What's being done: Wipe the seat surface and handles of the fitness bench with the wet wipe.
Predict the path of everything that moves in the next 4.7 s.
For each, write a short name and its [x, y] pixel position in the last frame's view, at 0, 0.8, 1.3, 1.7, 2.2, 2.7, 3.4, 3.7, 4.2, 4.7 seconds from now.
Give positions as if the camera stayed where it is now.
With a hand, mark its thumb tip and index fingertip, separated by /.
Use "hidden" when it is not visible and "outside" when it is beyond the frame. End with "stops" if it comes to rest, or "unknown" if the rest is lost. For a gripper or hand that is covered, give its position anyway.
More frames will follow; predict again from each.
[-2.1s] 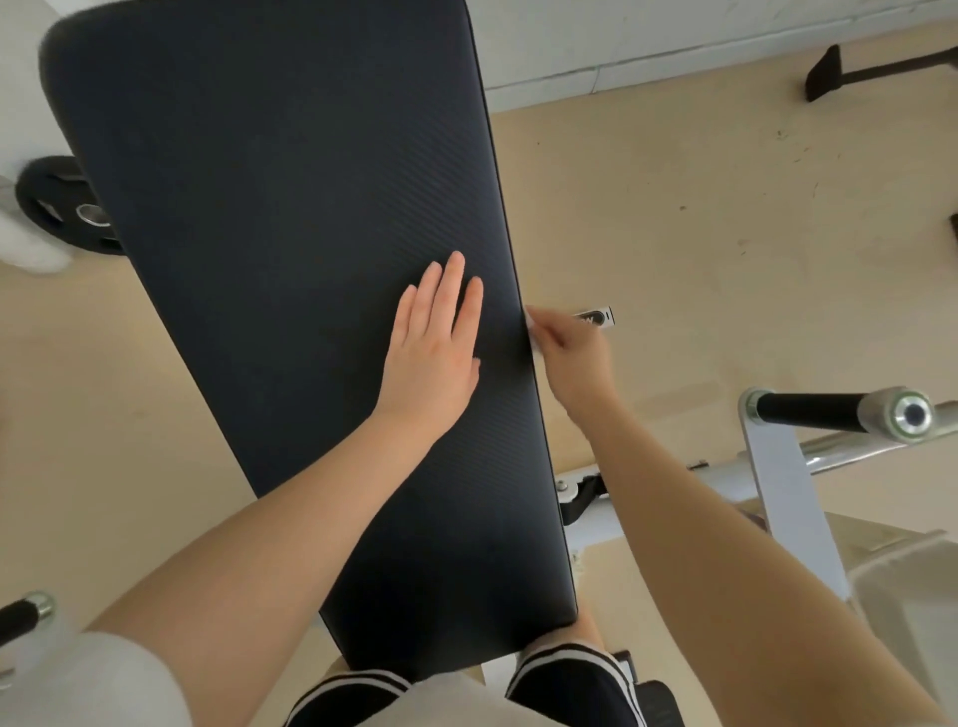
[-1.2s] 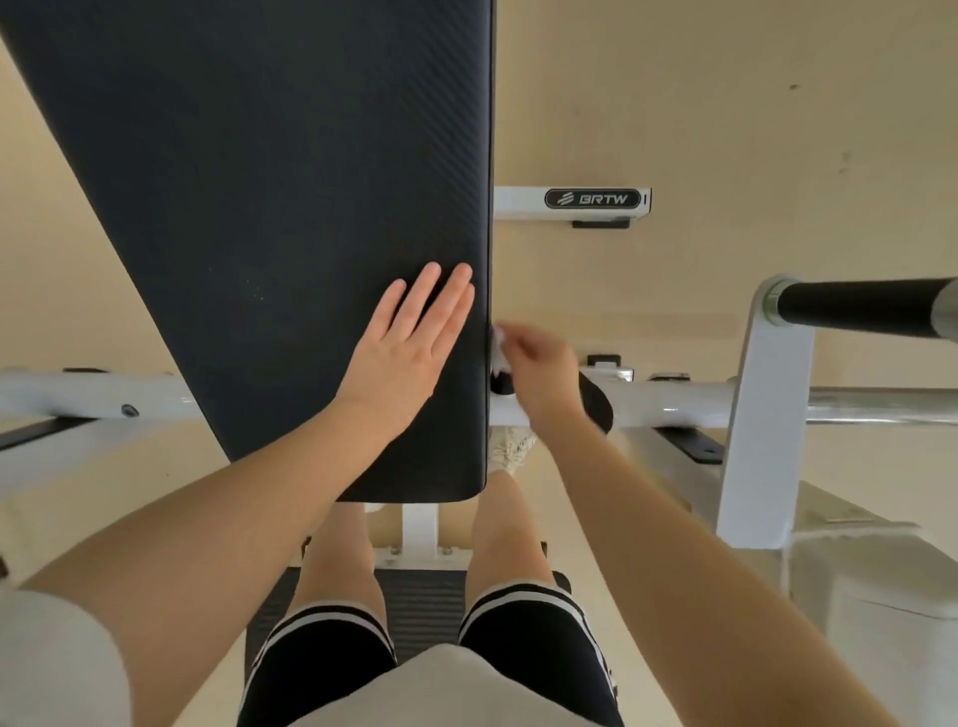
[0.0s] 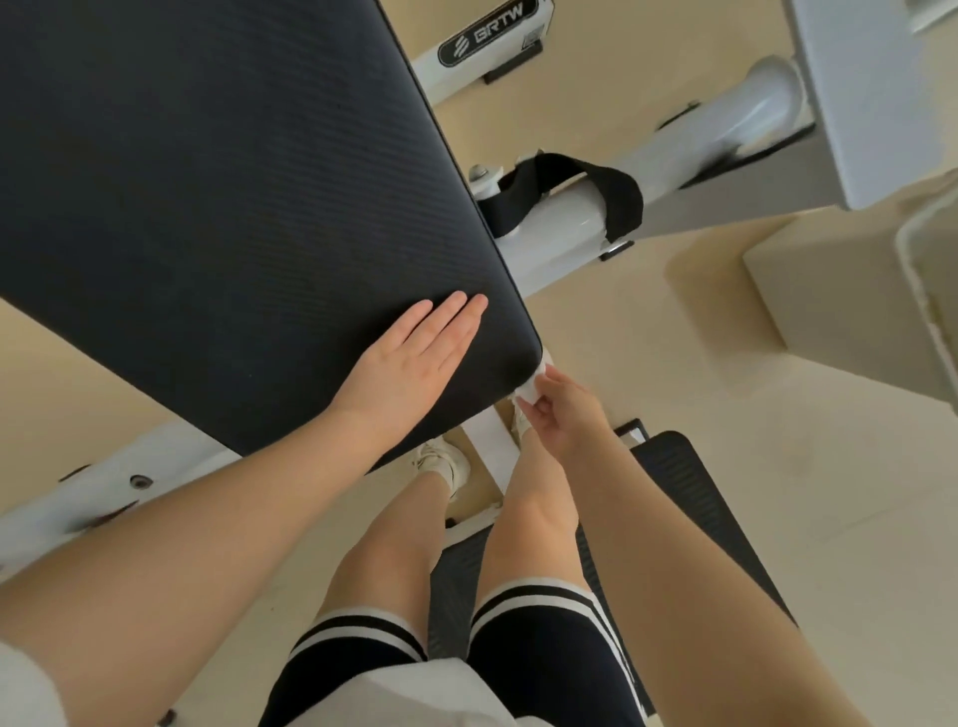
small white wet wipe: [531, 384] [461, 432] [129, 491] hidden hidden hidden outside outside outside outside
left hand: [416, 376]/[474, 304] [288, 478]/[238, 423] [272, 538]/[244, 491] [264, 505]/[265, 468] [202, 560]/[190, 520] [103, 388]/[95, 338] outside outside outside outside
right hand: [535, 380]/[532, 369] [453, 415]/[454, 431] [151, 478]/[115, 494] [154, 439]/[172, 433] [158, 471]/[150, 479] outside outside outside outside outside

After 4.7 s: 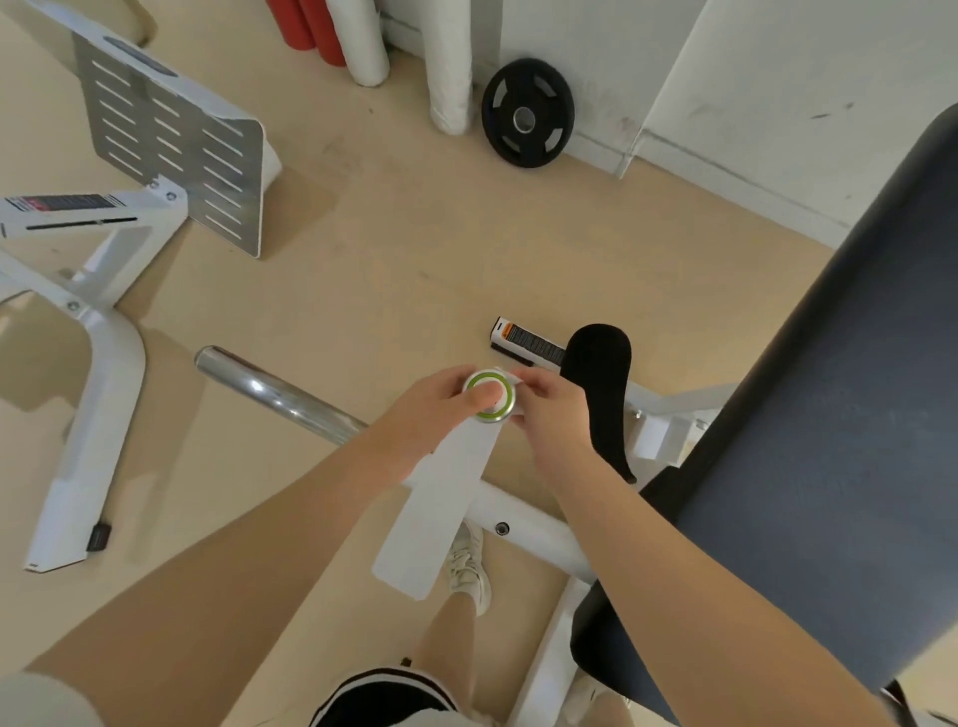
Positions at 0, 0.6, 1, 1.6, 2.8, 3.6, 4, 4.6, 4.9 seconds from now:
small white wet wipe: [516, 399] [518, 401] [519, 430] [480, 362] [543, 499] outside outside outside outside
left hand: [508, 381]/[513, 390] [505, 390]/[484, 405] [506, 393]/[513, 393] [488, 383]/[497, 377] [465, 390]/[491, 391] outside outside outside outside
right hand: [502, 381]/[497, 375] [517, 375]/[498, 377] [530, 417]/[522, 405] [496, 359]/[484, 357] [565, 482]/[559, 482] outside outside outside outside

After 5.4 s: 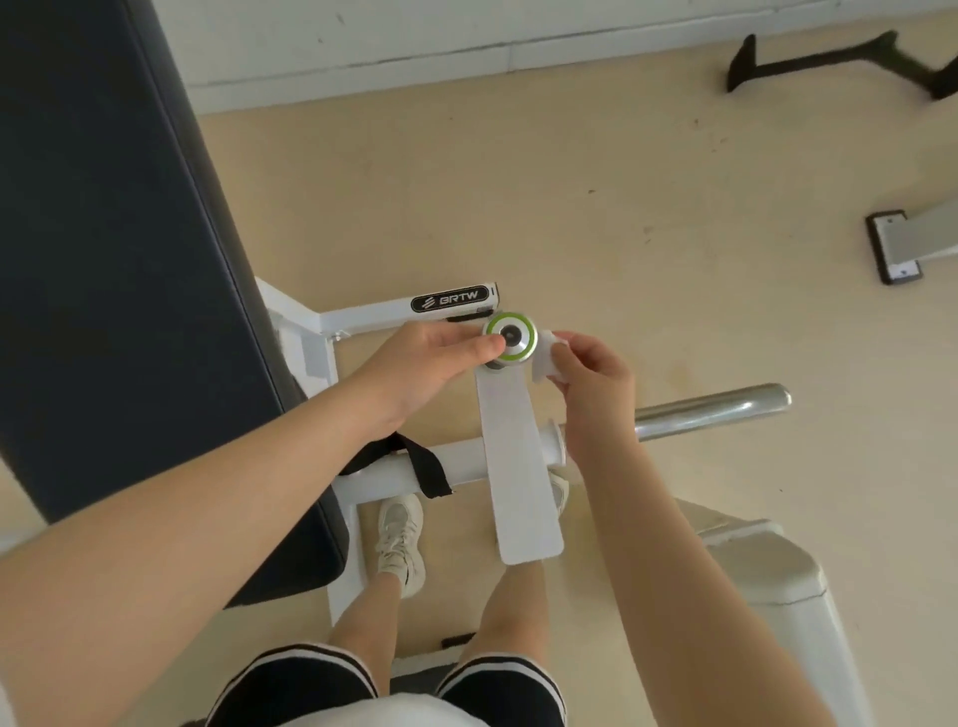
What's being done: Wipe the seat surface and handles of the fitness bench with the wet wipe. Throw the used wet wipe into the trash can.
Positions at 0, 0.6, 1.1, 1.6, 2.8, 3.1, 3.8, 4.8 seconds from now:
small white wet wipe: [548, 355] [503, 306] [547, 338] [532, 354] [474, 352] [478, 246] [931, 581] outside
left hand: [515, 340]/[522, 344] [501, 347]/[499, 339] [492, 345]/[499, 334] [489, 348]/[500, 337] [420, 361]/[454, 357] [423, 307]/[457, 298] [924, 507]/[912, 537] [847, 726]/[854, 726]
right hand: [554, 353]/[544, 340] [514, 295]/[490, 296] [555, 324]/[538, 316] [531, 361]/[528, 349] [478, 340]/[466, 348] [463, 246]/[442, 227] [930, 582]/outside outside

